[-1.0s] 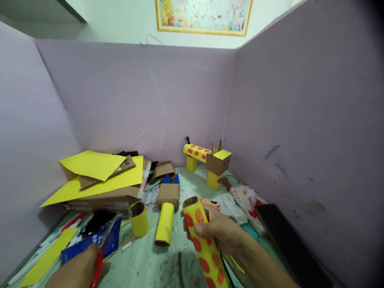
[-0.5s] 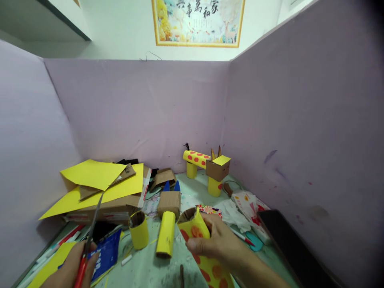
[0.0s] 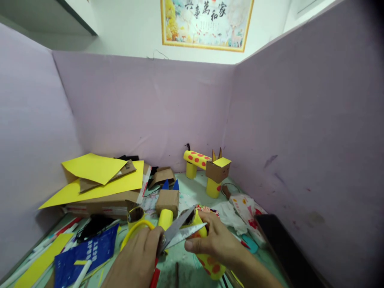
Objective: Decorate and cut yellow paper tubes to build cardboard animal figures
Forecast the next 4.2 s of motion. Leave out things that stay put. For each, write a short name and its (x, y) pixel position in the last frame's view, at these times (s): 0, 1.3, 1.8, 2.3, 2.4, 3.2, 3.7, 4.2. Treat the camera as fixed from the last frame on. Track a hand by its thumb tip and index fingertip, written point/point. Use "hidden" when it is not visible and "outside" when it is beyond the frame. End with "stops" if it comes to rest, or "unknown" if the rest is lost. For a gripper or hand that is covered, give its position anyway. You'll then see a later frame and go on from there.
yellow paper tube with red spots: (208, 249) (201, 242) (204, 256) (206, 265) (205, 266) (187, 273) (185, 267) (186, 286)
scissors with red and yellow handles: (163, 244) (165, 248) (129, 248) (87, 248) (84, 248) (138, 228) (54, 227) hidden
left hand: (145, 241)/(161, 230) (150, 256)/(166, 250) unknown
right hand: (184, 248)/(186, 235) (184, 247)/(185, 237) (192, 212)/(184, 221) (188, 214)/(180, 225) (187, 215)/(179, 227) (180, 272)/(167, 244) (181, 262)/(174, 258) (182, 287)/(175, 281)

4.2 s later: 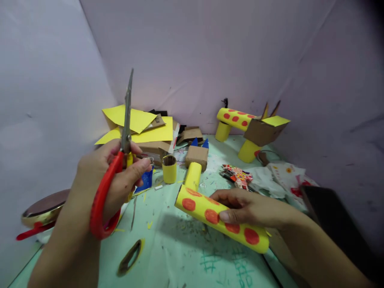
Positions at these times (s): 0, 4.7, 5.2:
yellow paper tube with red spots: (221, 218) (231, 136) (218, 117)
right hand: (218, 218)/(208, 213) (255, 144)/(246, 148) (305, 142)/(316, 141)

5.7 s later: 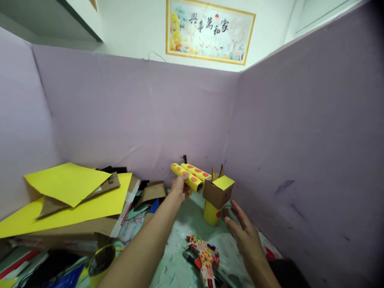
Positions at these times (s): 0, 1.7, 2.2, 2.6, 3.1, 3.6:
right hand: (227, 214)/(230, 200) outside outside outside unknown

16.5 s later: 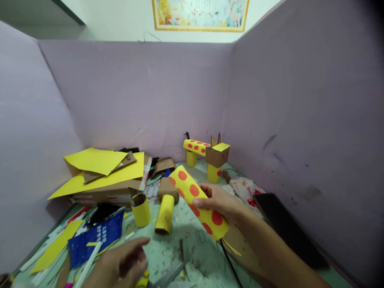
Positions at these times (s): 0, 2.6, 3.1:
yellow paper tube with red spots: (199, 202) (190, 151) (190, 150)
left hand: (153, 240)/(156, 228) (186, 142)/(186, 145) (187, 141)/(187, 144)
right hand: (191, 204)/(189, 196) (217, 158)/(220, 146) (216, 158)/(221, 147)

